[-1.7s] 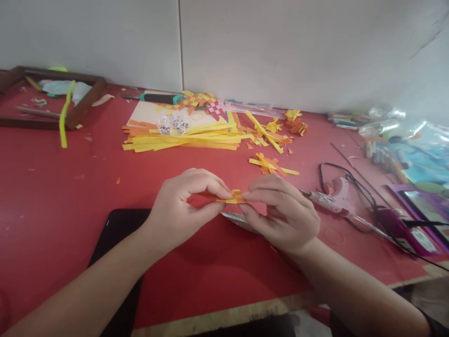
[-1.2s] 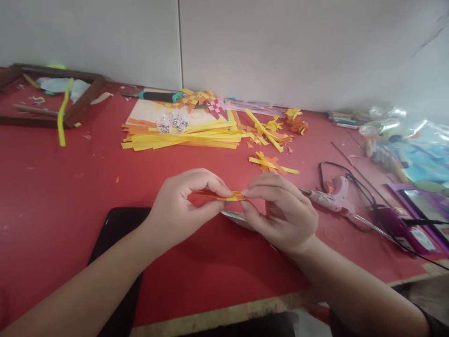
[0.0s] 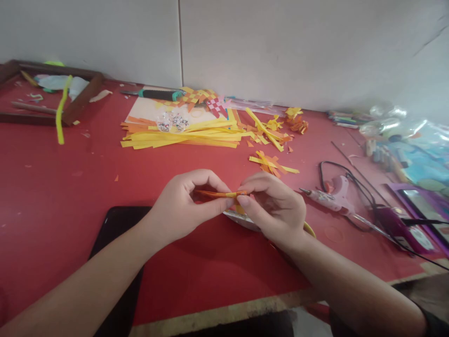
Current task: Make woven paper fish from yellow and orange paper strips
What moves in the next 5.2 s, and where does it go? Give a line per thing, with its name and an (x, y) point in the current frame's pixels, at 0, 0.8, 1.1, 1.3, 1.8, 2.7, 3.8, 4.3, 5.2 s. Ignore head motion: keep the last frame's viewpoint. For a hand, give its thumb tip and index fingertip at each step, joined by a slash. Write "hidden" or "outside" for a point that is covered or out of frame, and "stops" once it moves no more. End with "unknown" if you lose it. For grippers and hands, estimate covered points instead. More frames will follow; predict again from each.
woven yellow and orange paper fish: (232, 197) (224, 194) (225, 194) (225, 195) (224, 203) (224, 185) (226, 193) stops
left hand: (236, 199)/(228, 199) (226, 187)/(208, 158) (226, 189)/(209, 159) (227, 189)/(211, 160) (221, 185)/(219, 174) (221, 180)/(209, 172) (229, 190)/(216, 178) (228, 190)/(215, 180) (230, 193)/(215, 188)
right hand: (239, 197)/(239, 195) (240, 180)/(239, 186) (241, 183)/(239, 186) (238, 183)/(240, 190) (233, 201)/(228, 192) (243, 175)/(238, 182) (235, 187)/(234, 191) (233, 186)/(230, 191) (236, 187)/(237, 186)

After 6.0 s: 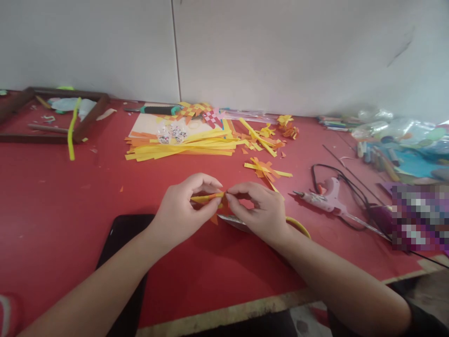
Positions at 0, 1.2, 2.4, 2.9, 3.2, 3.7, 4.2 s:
woven yellow and orange paper fish: (215, 199) (208, 189) (212, 192) stops
pink hot glue gun: (326, 200) hidden hidden (263, 214) stops
left hand: (221, 197)/(218, 189) (206, 185)/(202, 180) (212, 185)/(205, 178) (216, 186)/(212, 184) stops
right hand: (231, 195)/(227, 197) (280, 172)/(271, 168) unknown

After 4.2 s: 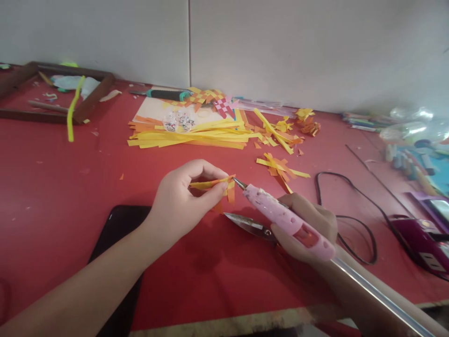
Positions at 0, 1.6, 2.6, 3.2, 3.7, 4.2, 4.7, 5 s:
woven yellow and orange paper fish: (224, 186) (226, 186) (222, 184) (217, 179) (216, 177) (222, 181) (233, 199) (232, 200)
pink hot glue gun: (285, 219) (286, 219) (305, 201) (326, 201) (347, 202) stops
small googly eye: (240, 186) (240, 186) (240, 186) (240, 186) (240, 186) (243, 192) (246, 197) (242, 194)
left hand: (226, 183)/(223, 182) (227, 183)/(225, 182) (222, 178)/(217, 177) (218, 174)/(212, 171) (217, 173)/(211, 170) (222, 176)/(216, 173) (232, 195)/(229, 190) (232, 193)/(231, 189)
right hand: (276, 215)/(279, 215) (278, 214)/(275, 209) (311, 205)/(302, 192) unknown

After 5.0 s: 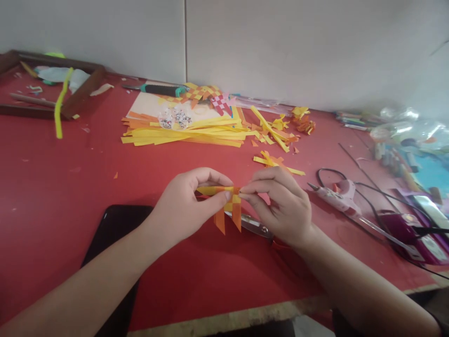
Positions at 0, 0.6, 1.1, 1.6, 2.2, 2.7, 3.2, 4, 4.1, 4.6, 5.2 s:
woven yellow and orange paper fish: (230, 198) (230, 198) (228, 192) (232, 196) (232, 198) (232, 197) (236, 200) (237, 204) (236, 199) (236, 193) (236, 193)
small googly eye: (239, 192) (238, 192) hidden hidden hidden hidden (245, 192) (244, 187) (243, 186) (243, 183) (239, 179)
left hand: (230, 192)/(229, 188) (231, 194)/(230, 192) (232, 195)/(236, 196) (235, 196)/(235, 197) (236, 197)/(236, 200) (236, 198)/(236, 200) (238, 197)/(234, 192) (240, 201)/(238, 193) (236, 197)/(234, 190) (234, 193)/(231, 177) (232, 188)/(225, 179)
right hand: (244, 191)/(243, 192) (243, 192)/(245, 192) (246, 196)/(248, 191) (246, 196)/(246, 194) (247, 196)/(245, 195) (247, 196)/(244, 195) (245, 204)/(243, 192) (249, 198)/(245, 201) (248, 203)/(245, 192) (244, 199)/(244, 198) (244, 186)/(254, 205)

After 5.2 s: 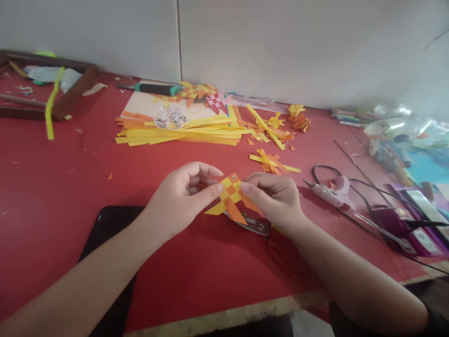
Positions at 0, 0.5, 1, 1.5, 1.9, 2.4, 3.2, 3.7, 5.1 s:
woven yellow and orange paper fish: (231, 191) (229, 182) (230, 179) (230, 182) (230, 181) (230, 189) (230, 181) (227, 177) (231, 193)
left hand: (227, 187)/(220, 178) (224, 183)/(215, 174) (225, 182)/(219, 180) (224, 182)/(223, 182) (225, 181)/(223, 181) (226, 186)/(219, 189) (215, 187)/(223, 193) (216, 187)/(221, 191) (226, 192)/(229, 193)
right hand: (238, 184)/(249, 203) (240, 182)/(240, 187) (238, 182)/(237, 182) (232, 189)/(232, 189) (231, 189)/(232, 191) (238, 181)/(242, 192) (245, 188)/(242, 188) (250, 211)/(230, 198) (237, 194)/(233, 192)

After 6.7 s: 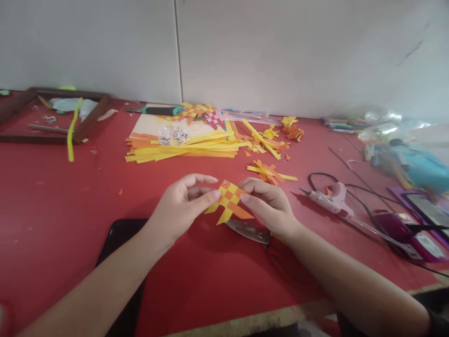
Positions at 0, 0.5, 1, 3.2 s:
woven yellow and orange paper fish: (229, 197) (213, 192) (206, 179) hidden
left hand: (222, 191)/(216, 183) (207, 188)/(202, 181) (201, 184)/(195, 171) (180, 142)/(163, 112)
right hand: (239, 194)/(243, 205) (236, 192)/(234, 199) (237, 195)/(232, 193) (213, 159)/(208, 143)

